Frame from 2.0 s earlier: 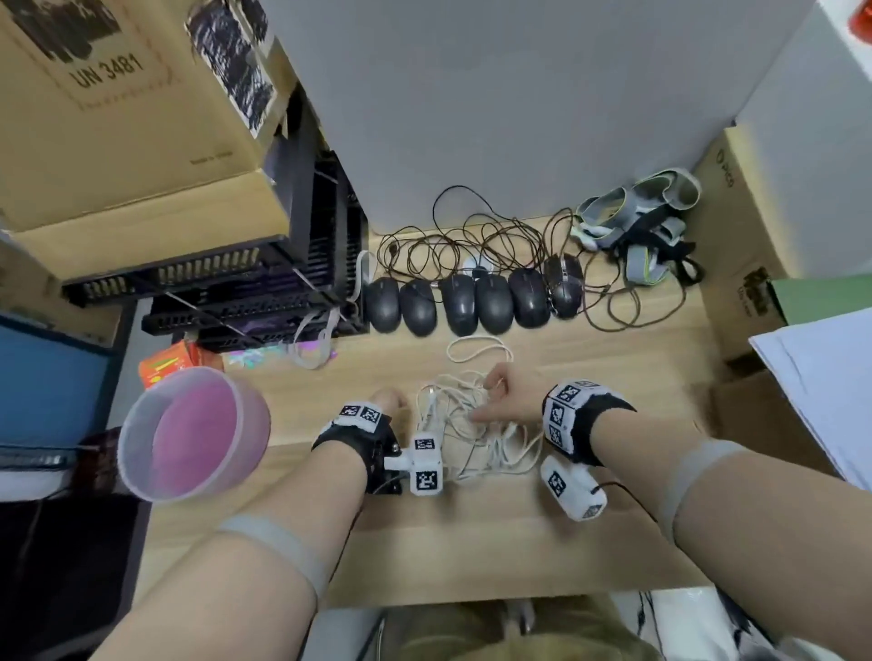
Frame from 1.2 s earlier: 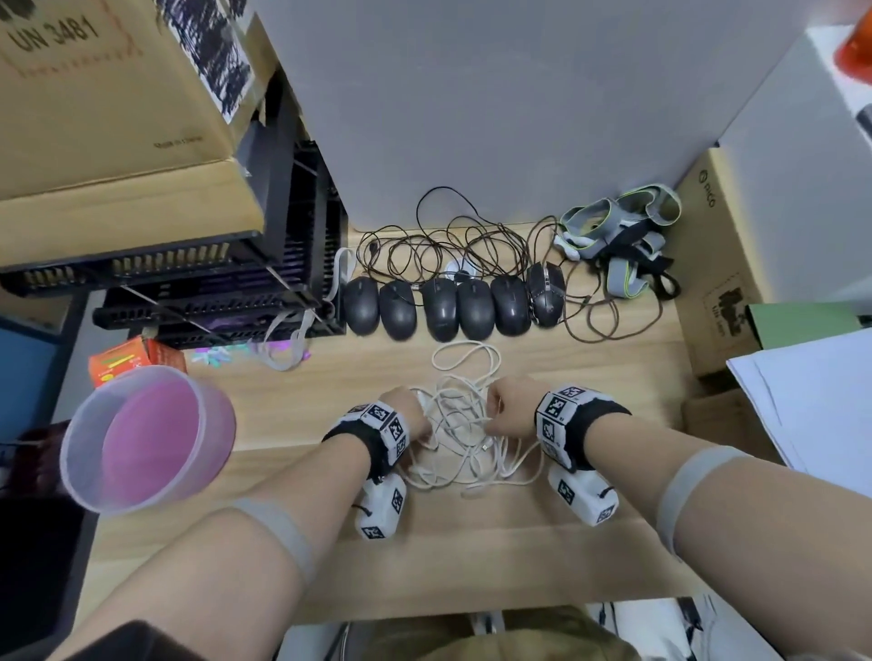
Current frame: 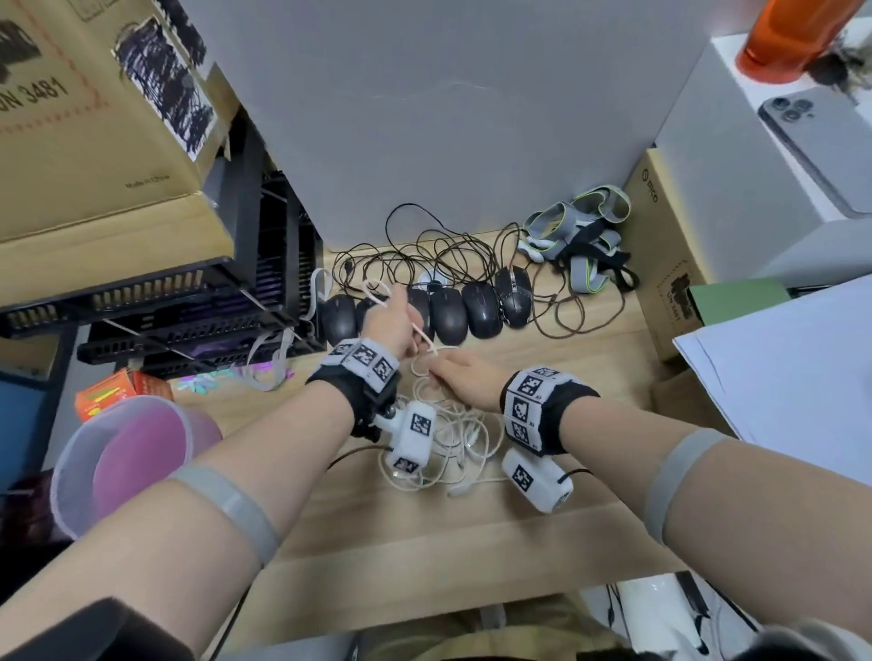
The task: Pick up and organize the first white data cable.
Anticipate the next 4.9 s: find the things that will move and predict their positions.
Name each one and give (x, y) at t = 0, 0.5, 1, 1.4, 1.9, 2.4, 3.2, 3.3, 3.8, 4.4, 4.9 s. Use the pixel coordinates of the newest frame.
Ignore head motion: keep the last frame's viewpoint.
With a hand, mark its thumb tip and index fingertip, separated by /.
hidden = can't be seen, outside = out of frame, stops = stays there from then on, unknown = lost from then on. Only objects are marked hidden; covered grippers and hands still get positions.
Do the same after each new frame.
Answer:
white data cable: (429, 375) (445, 389) (438, 369) (428, 357) (433, 362) (439, 357) (418, 342) (413, 347) (428, 344) (430, 337) (422, 329)
left hand: (400, 285)/(420, 322) (466, 323)/(439, 390) (439, 313)/(418, 361) (424, 329)/(424, 352) (469, 336)/(441, 388) (446, 330)/(421, 367) (414, 291)/(422, 320) (407, 284)/(411, 313) (447, 296)/(438, 361) (425, 296)/(408, 352) (422, 285)/(441, 324)
right hand: (423, 358)/(432, 384) (433, 365)/(452, 367) (456, 353)/(453, 367) (420, 387)/(424, 384) (430, 367)/(459, 375) (464, 333)/(471, 354) (429, 395)/(429, 408) (435, 413)/(445, 434) (436, 336)/(452, 352) (474, 344)/(476, 366) (426, 403)/(433, 406)

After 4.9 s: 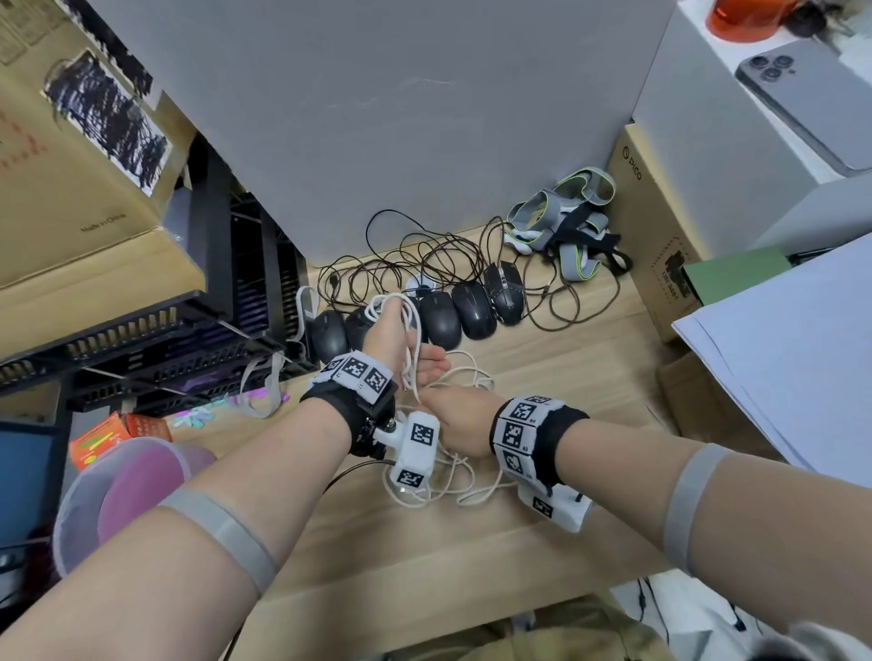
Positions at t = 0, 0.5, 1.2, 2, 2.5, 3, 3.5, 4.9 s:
white data cable: (410, 341) (419, 338) (402, 341) (428, 349) (431, 340) (436, 332) (393, 323) (454, 364)
left hand: (405, 295)/(429, 334) (451, 350)/(446, 352) (426, 336)/(414, 351) (458, 350)/(423, 379) (448, 318)/(427, 365) (461, 311)/(451, 361) (415, 310)/(419, 338) (463, 329)/(462, 376)
right hand: (423, 417)/(431, 419) (434, 377)/(448, 397) (450, 423)/(475, 424) (484, 321)/(491, 345) (451, 389)/(450, 362) (441, 405)/(446, 393) (439, 402)/(449, 399) (460, 339)/(465, 346)

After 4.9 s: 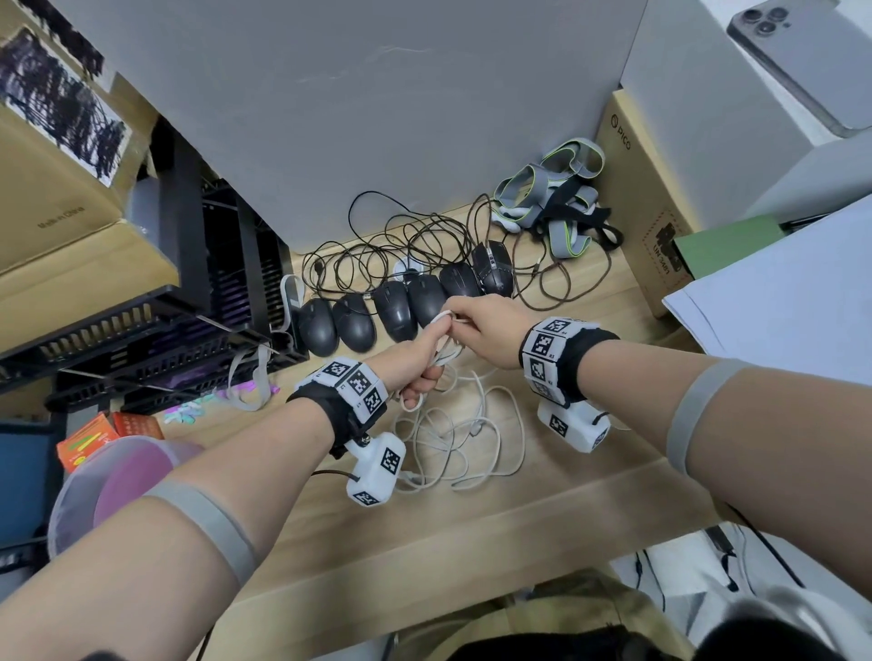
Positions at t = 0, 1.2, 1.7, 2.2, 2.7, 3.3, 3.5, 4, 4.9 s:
white data cable: (443, 349) (432, 319) (395, 306) (415, 344) (407, 327) (428, 329) (429, 325) (411, 326) (452, 367)
left hand: (450, 314)/(451, 361) (462, 320)/(439, 352) (420, 292)/(415, 326) (456, 333)/(416, 374) (430, 309)/(413, 334) (455, 325)/(440, 359) (444, 315)/(435, 346) (439, 320)/(414, 361) (462, 412)/(442, 407)
right hand: (447, 324)/(453, 331) (437, 374)/(428, 366) (435, 402)/(452, 421) (430, 343)/(462, 348) (462, 327)/(465, 343) (436, 366)/(427, 384) (429, 376)/(428, 350) (424, 381)/(448, 394) (431, 371)/(438, 365)

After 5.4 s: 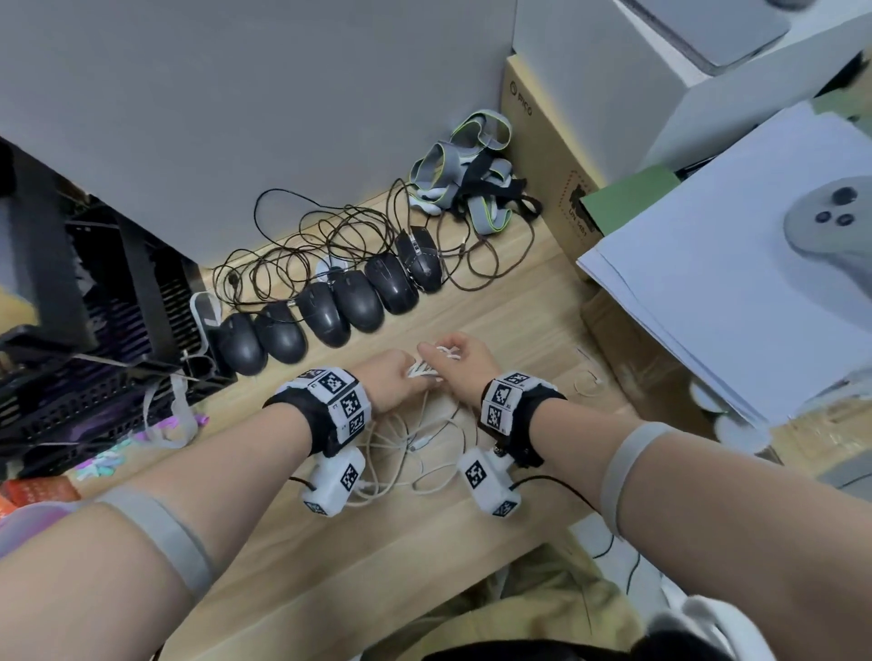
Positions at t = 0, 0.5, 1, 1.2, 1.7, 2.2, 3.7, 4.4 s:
white data cable: (425, 365) (417, 361) (416, 361) (417, 358) (426, 317) (417, 323) (417, 339) (437, 371)
thin white cable tie: (590, 369) (572, 357) (555, 346) (548, 341) (448, 339) (437, 327) (416, 329) (423, 343)
left hand: (437, 372)/(414, 386) (420, 374)/(399, 386) (420, 375)/(399, 386) (418, 369)/(398, 383) (431, 334)/(418, 343) (423, 341)/(407, 352) (423, 355)/(422, 355) (419, 380)/(422, 376)
right hand: (422, 342)/(432, 352) (570, 386)/(577, 381) (574, 392)/(570, 388) (553, 372)/(549, 356) (442, 347)/(447, 343) (438, 349)/(443, 343) (424, 331)/(424, 352) (418, 330)/(415, 317)

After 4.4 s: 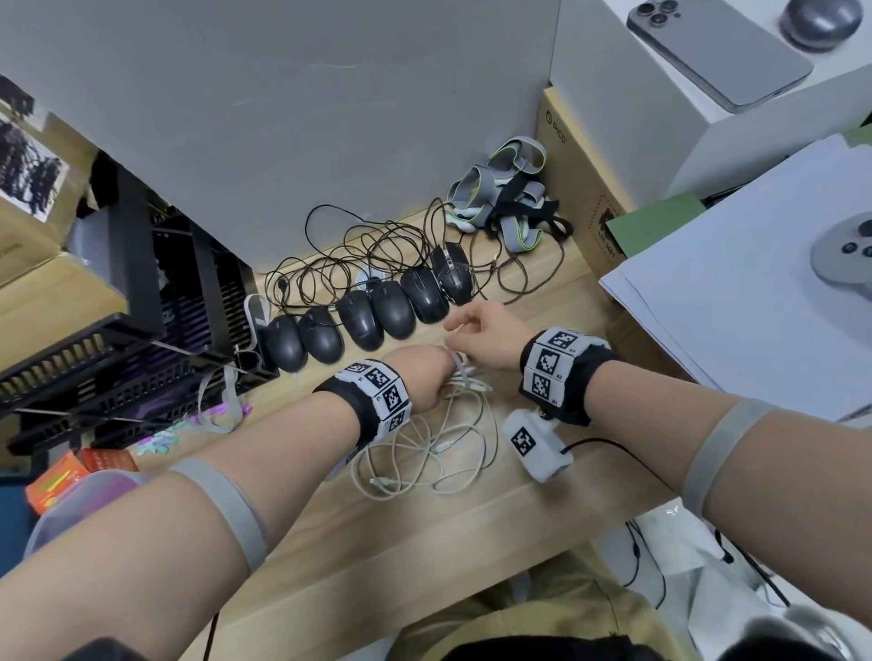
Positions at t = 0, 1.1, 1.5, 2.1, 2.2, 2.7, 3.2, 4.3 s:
white data cable: (462, 377) (469, 401) (472, 377) (473, 381) (475, 381) (469, 369) (465, 370) (458, 363)
thin white cable tie: (450, 349) (460, 380) (467, 350) (468, 344) (465, 344) (465, 349) (457, 351) (451, 349)
left hand: (444, 385)/(447, 382) (436, 407)/(454, 394) (466, 389)/(464, 376) (479, 353)/(454, 381) (478, 356)/(450, 385) (478, 362)/(444, 388) (476, 364)/(441, 387) (475, 361)/(448, 376)
right hand: (446, 338)/(444, 326) (444, 356)/(442, 364) (464, 331)/(456, 339) (462, 314)/(461, 322) (459, 320)/(459, 326) (457, 339)/(456, 328) (457, 343)/(453, 335) (456, 334)/(453, 329)

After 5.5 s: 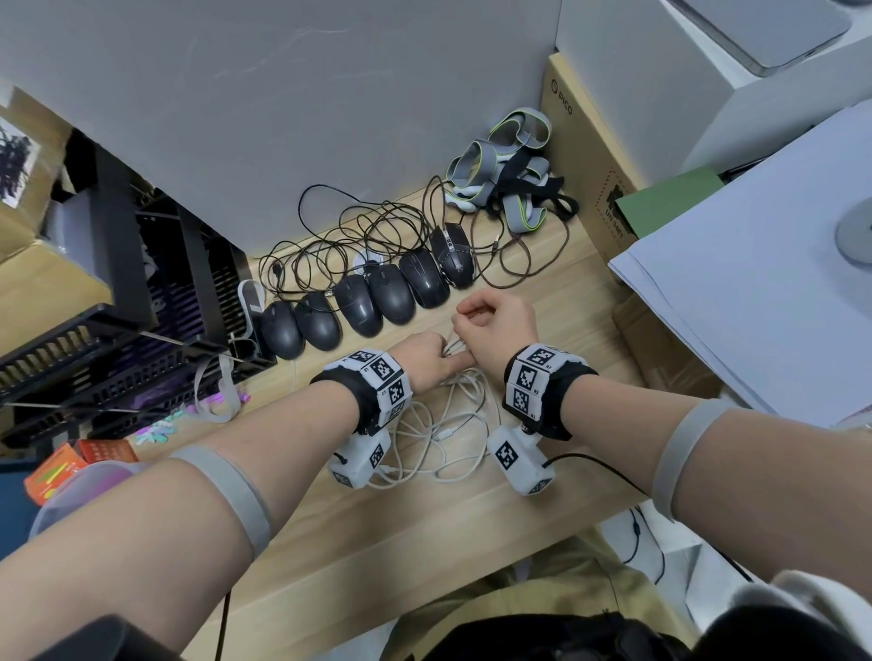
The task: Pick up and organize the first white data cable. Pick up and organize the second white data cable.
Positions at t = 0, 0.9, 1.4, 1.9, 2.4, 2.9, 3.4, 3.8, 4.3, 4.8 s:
white data cable: (456, 352) (451, 353) (452, 354) (451, 356) (463, 366) (479, 363) (464, 357) (452, 362) (464, 378) (520, 322)
thin white cable tie: (452, 337) (447, 340) hidden hidden hidden (462, 353) (459, 342) (451, 348) (469, 334) (535, 326)
left hand: (474, 350)/(436, 368) (474, 359)/(431, 372) (473, 360)/(443, 366) (474, 365)/(453, 358) (462, 324)/(461, 335) (462, 352)/(460, 376) (450, 339)/(450, 370) (455, 341)/(456, 373) (464, 358)/(467, 391) (527, 324)/(525, 331)
right hand: (457, 316)/(457, 312) (452, 328)/(449, 322) (443, 332)/(449, 330) (448, 335)/(444, 333) (454, 318)/(450, 317) (456, 280)/(455, 278) (445, 310)/(448, 315) (447, 333)/(441, 330) (452, 327)/(455, 338) (553, 385)/(547, 378)

